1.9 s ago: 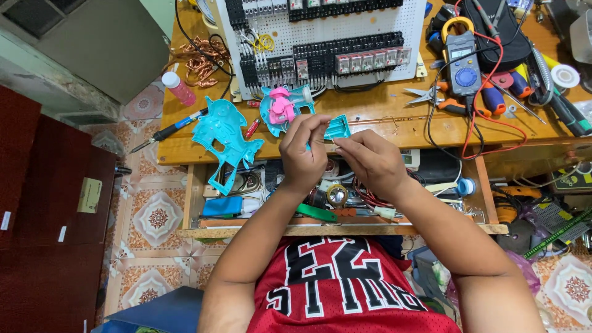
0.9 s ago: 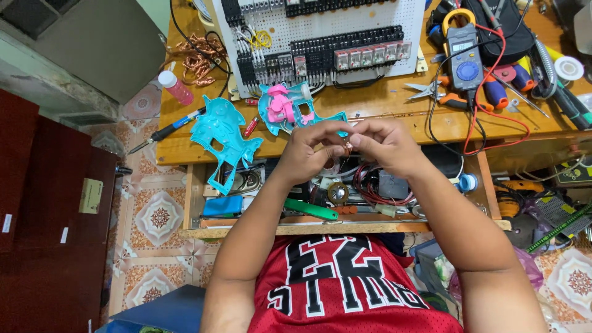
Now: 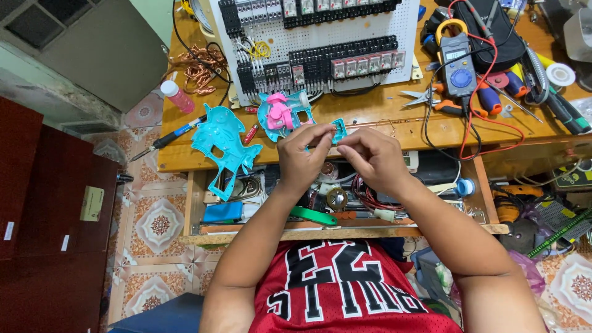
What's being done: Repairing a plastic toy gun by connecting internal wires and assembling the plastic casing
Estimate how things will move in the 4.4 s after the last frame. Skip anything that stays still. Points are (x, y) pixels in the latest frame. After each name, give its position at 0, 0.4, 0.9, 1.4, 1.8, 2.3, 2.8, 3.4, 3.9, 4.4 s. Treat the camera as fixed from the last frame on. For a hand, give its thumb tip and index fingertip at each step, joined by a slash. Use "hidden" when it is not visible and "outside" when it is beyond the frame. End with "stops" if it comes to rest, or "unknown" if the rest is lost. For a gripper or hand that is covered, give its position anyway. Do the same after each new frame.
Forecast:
short twisted copper wire piece: (334, 139) (351, 146) (329, 128) (350, 141) (337, 133) (338, 136) (340, 137) (344, 142) (334, 138) (350, 154)
left hand: (331, 133)/(336, 126) (346, 147)/(352, 138) (323, 128)/(327, 121) (345, 144)/(349, 134) (331, 132)/(332, 124) (335, 134)/(335, 126) (335, 135)/(335, 129) (341, 141)/(342, 138) (335, 137)/(334, 126) (346, 152)/(346, 135)
right hand: (340, 146)/(340, 141) (352, 136)/(351, 133) (341, 141)/(336, 138) (353, 132)/(351, 131) (344, 138)/(340, 136) (343, 139)/(339, 136) (345, 136)/(341, 135) (348, 146)/(344, 145) (339, 146)/(334, 143) (353, 138)/(350, 135)

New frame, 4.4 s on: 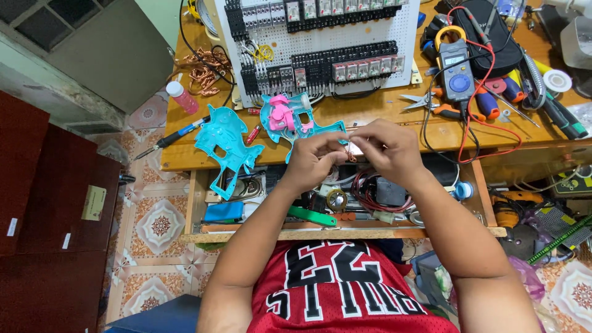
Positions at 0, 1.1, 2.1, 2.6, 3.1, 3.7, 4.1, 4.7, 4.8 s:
short twisted copper wire piece: (351, 154) (336, 133) (339, 144) (340, 136) (352, 159) (355, 159) (343, 138) (333, 133) (336, 134)
left hand: (346, 153)/(347, 135) (331, 134)/(321, 117) (333, 145)/(336, 125) (336, 139)/(323, 131) (346, 157)/(336, 135) (350, 158)/(345, 145) (338, 138)/(340, 130) (328, 133)/(332, 125) (329, 133)/(334, 126)
right hand: (353, 139)/(350, 135) (338, 148)/(334, 146) (348, 152)/(343, 150) (342, 151)/(337, 149) (351, 142)/(346, 140) (357, 138)/(353, 137) (350, 146)/(346, 145) (339, 147)/(335, 143) (339, 145)/(337, 143)

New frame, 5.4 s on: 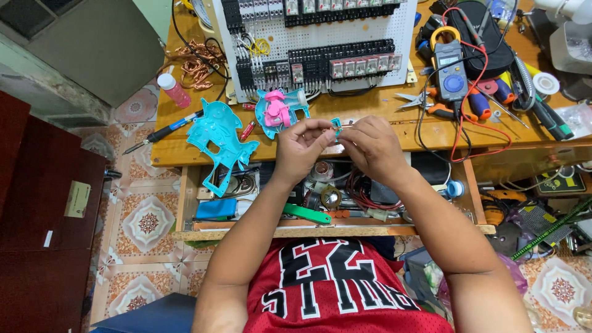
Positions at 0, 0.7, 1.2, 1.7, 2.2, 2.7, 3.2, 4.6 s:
short twisted copper wire piece: (337, 132) (340, 138) (333, 134) (337, 137) (335, 136) (331, 155) (350, 158) (292, 122)
left hand: (335, 134)/(331, 123) (333, 137)/(336, 133) (329, 137)/(323, 110) (335, 140)/(313, 100) (330, 139)/(332, 111) (331, 161)/(344, 130) (345, 156)/(351, 153) (288, 122)/(285, 119)
right hand: (341, 139)/(340, 136) (349, 141)/(346, 140) (338, 147)/(336, 145) (339, 141)/(339, 140) (339, 141)/(339, 141) (334, 157)/(332, 152) (347, 162)/(349, 162) (346, 138)/(345, 120)

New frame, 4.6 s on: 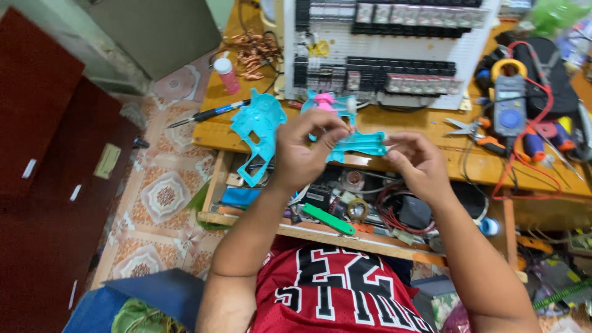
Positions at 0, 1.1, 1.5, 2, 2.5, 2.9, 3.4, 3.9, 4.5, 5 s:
small metal battery contact: hidden hidden hidden (398, 139) (398, 139) (398, 139) (398, 139) (398, 139) (376, 143) (357, 140)
left hand: (347, 128)/(345, 125) (234, 14)/(239, 3) (210, 53)/(213, 43) (221, 173)/(220, 167) (255, 205)/(257, 198) (277, 197)/(277, 188) (213, 143)/(209, 140) (211, 166)/(205, 162) (316, 143)/(320, 127) (340, 138)/(346, 122)
right hand: (390, 154)/(392, 136) (391, 142)/(392, 132) (394, 141)/(393, 135) (424, 292)/(466, 280) (420, 303)/(427, 301) (438, 158)/(450, 159) (424, 138)/(426, 138) (410, 137)/(408, 126) (376, 144)/(376, 136) (361, 142)/(360, 132)

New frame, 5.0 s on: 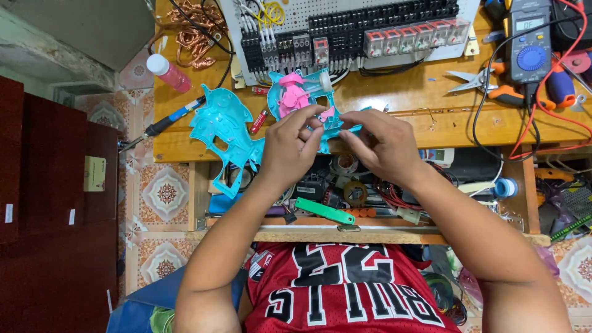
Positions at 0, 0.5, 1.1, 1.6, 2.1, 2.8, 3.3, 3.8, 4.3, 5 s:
clamp multimeter with yellow jaw: (530, 35) (530, 35) (530, 35) (530, 35) (530, 35) (530, 35) (539, 22) (532, 24) (527, 20) outside
left hand: (318, 129)/(322, 108) (320, 131)/(326, 120) (328, 128)/(331, 126) (331, 126)/(332, 130) (328, 127)/(329, 129) (325, 127)/(325, 128) stops
right hand: (345, 129)/(341, 118) (334, 127)/(330, 117) (337, 130)/(339, 125) (344, 132)/(347, 123) outside (509, 101)/(510, 82) (529, 94)/(522, 71) (518, 99)/(515, 85) (500, 53)/(571, 37) (560, 30)/(589, 11)

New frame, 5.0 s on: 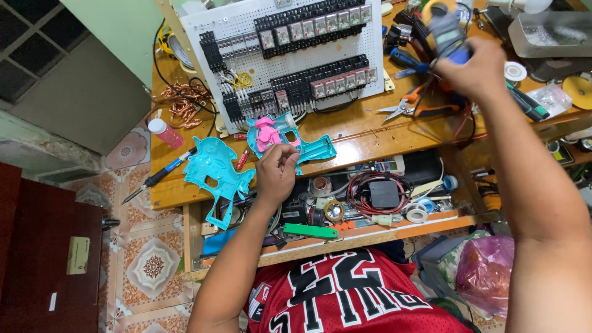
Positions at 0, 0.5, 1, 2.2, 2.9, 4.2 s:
clamp multimeter with yellow jaw: (449, 39) (520, 20) (512, 21) (489, 50) (489, 50) hidden
orange-handled snips: (408, 108) (408, 108) (408, 108) (408, 108) (408, 108) (342, 166)
right hand: (437, 64)/(451, 52) (532, 15)/(519, 9) (496, 39)/(510, 29) (498, 35)/(498, 33) (427, 115)/(434, 108) (341, 180)/(329, 156)

